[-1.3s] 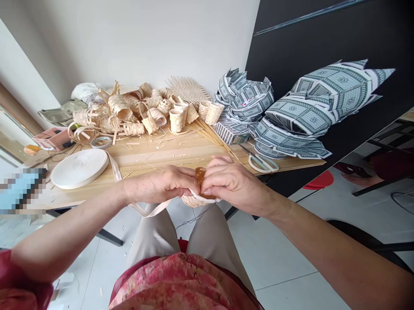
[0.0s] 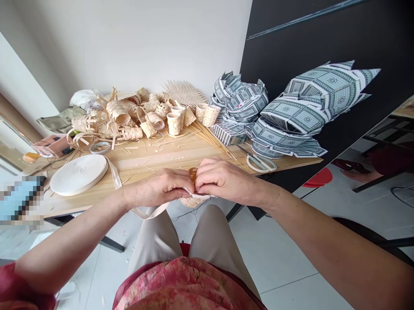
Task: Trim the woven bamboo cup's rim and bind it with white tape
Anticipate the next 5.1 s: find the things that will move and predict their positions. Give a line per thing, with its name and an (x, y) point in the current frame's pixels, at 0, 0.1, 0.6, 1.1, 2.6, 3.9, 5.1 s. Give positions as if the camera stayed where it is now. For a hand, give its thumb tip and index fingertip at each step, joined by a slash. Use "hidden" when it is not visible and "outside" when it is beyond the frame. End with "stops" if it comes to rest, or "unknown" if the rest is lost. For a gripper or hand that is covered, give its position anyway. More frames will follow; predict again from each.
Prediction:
small woven bamboo cup: (193, 189) (193, 188) (191, 175) (191, 166) (154, 155) (179, 168) (138, 148)
white tape strip: (146, 216) (146, 216) (150, 211) (152, 210) (150, 208) (129, 208) (141, 213)
needle with dark thread: (188, 213) (188, 212) (194, 201) (197, 190) (209, 181) (181, 181) hidden
left hand: (192, 194)/(193, 200) (192, 194)/(193, 199) (187, 188)/(195, 191) (184, 181)/(197, 180) (159, 166)/(161, 160) (180, 179)/(188, 174) (144, 159)/(150, 155)
right hand: (194, 188)/(200, 197) (194, 187)/(200, 196) (197, 176)/(201, 185) (217, 195)/(214, 188) (251, 195)/(249, 197) (181, 183)/(181, 189) unknown

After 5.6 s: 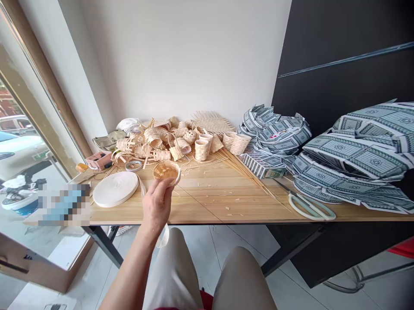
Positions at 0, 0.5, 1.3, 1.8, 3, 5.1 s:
small woven bamboo cup: (167, 173) (214, 199) (229, 200) (225, 197) (221, 198) (218, 215)
white tape strip: (162, 241) (184, 242) (168, 233) (168, 233) (164, 236) (171, 245)
needle with dark thread: hidden hidden (231, 229) (230, 230) (235, 241) hidden
left hand: (169, 185)/(174, 181) (202, 197)/(198, 199) (227, 209)/(223, 211) (223, 209)/(224, 213) (220, 218)/(227, 221) (215, 220)/(214, 229)

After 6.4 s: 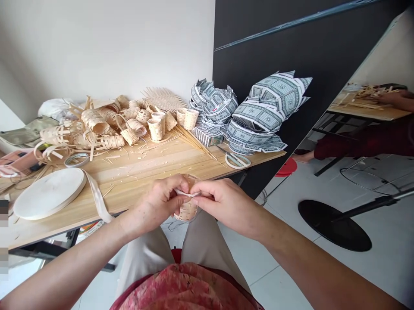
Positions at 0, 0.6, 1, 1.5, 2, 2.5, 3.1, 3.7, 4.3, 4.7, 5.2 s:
small woven bamboo cup: (186, 200) (196, 204) (199, 205) (198, 208) (198, 209) (194, 213) (193, 213) (193, 209) (188, 202) (187, 198) (186, 198)
white tape strip: (107, 217) (143, 225) (141, 227) (139, 231) (140, 226) (136, 230) (134, 233) (135, 226) (139, 222) (137, 226) (136, 227)
needle with dark thread: (178, 222) (191, 231) (196, 239) (197, 236) (196, 234) (195, 238) (191, 241) (191, 235) (185, 226) (180, 226) (179, 226)
left hand: (190, 198)/(185, 197) (184, 187)/(183, 183) (185, 199)/(179, 203) (189, 185)/(179, 188) (189, 188)/(182, 185) (190, 190)/(182, 186) (188, 191)/(189, 191) (185, 192)/(188, 198) (197, 183)/(183, 191) (201, 187)/(188, 190) (192, 182)/(185, 190)
right hand: (194, 198)/(197, 209) (203, 194)/(205, 203) (205, 195)/(209, 206) (205, 197)/(210, 209) (207, 198)/(211, 209) (204, 199)/(209, 209) (202, 197)/(206, 207) (201, 193)/(204, 203) (198, 190)/(201, 197) (196, 189)/(199, 196) (193, 186)/(197, 193)

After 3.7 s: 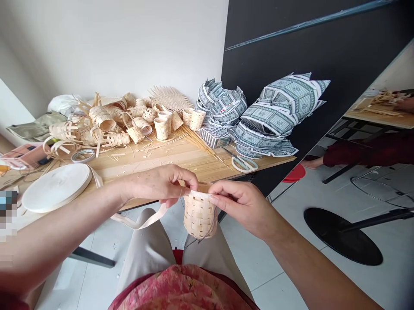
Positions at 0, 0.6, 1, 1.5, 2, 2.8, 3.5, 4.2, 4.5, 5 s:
small woven bamboo cup: (201, 212) (196, 204) (194, 200) (193, 200) (189, 199) (186, 197) (185, 191) (188, 176) (181, 167) (181, 171)
white tape strip: (141, 226) (145, 222) (144, 226) (142, 227) (140, 222) (139, 222) (140, 223) (143, 220) (105, 197) (109, 201)
needle with dark thread: (197, 239) (192, 229) (187, 229) (185, 228) (182, 228) (183, 226) (187, 216) (186, 204) (205, 197) (196, 191)
left hand: (193, 193)/(196, 200) (207, 185)/(192, 192) (211, 190)/(196, 191) (201, 184)/(193, 192) (196, 184)/(195, 186) (191, 179)/(185, 180) (194, 178)/(177, 182) (191, 181)/(190, 186) (177, 185)/(180, 190) (182, 196)/(179, 200)
right hand: (209, 196)/(212, 206) (206, 192)/(209, 200) (204, 191)/(206, 198) (201, 188)/(204, 195) (199, 183)/(202, 191) (195, 182)/(199, 189) (195, 183)/(198, 190) (203, 183)/(196, 175) (242, 180)/(227, 187) (208, 180)/(205, 193)

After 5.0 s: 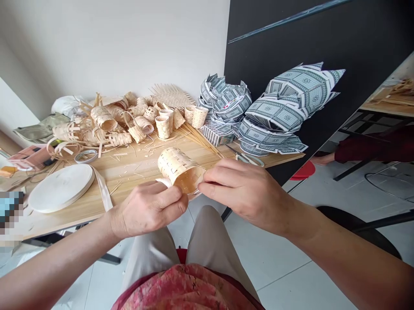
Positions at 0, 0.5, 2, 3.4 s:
small woven bamboo cup: (181, 171) (188, 183) (199, 195) (187, 171)
white tape strip: (107, 204) (111, 202) (143, 230) (140, 222)
needle with dark thread: (197, 193) (196, 197) (191, 229) (187, 202)
left hand: (182, 199)/(179, 202) (187, 198)/(192, 202) (197, 202)/(202, 209) (190, 182)/(195, 180)
right hand: (209, 182)/(207, 195) (206, 183)/(202, 196) (205, 194)/(206, 201) (191, 188)/(192, 196)

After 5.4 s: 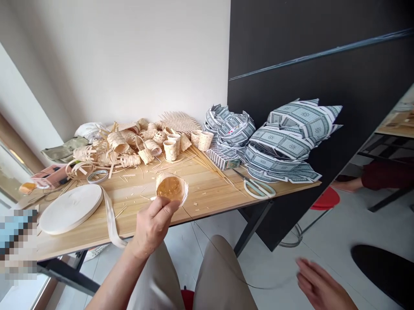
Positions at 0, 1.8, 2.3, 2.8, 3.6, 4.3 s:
small woven bamboo cup: (171, 189) (145, 179) (136, 182) (177, 202) (188, 204) (179, 200)
white tape strip: (119, 241) (138, 260) (127, 260) (142, 254) (122, 248) (128, 248)
needle with dark thread: hidden hidden hidden (229, 221) (190, 236) (193, 229)
left hand: (168, 206)/(179, 203) (148, 190)/(154, 187) (138, 189)/(139, 188) (163, 201)/(160, 200) (183, 210)/(180, 210) (184, 216)/(191, 217)

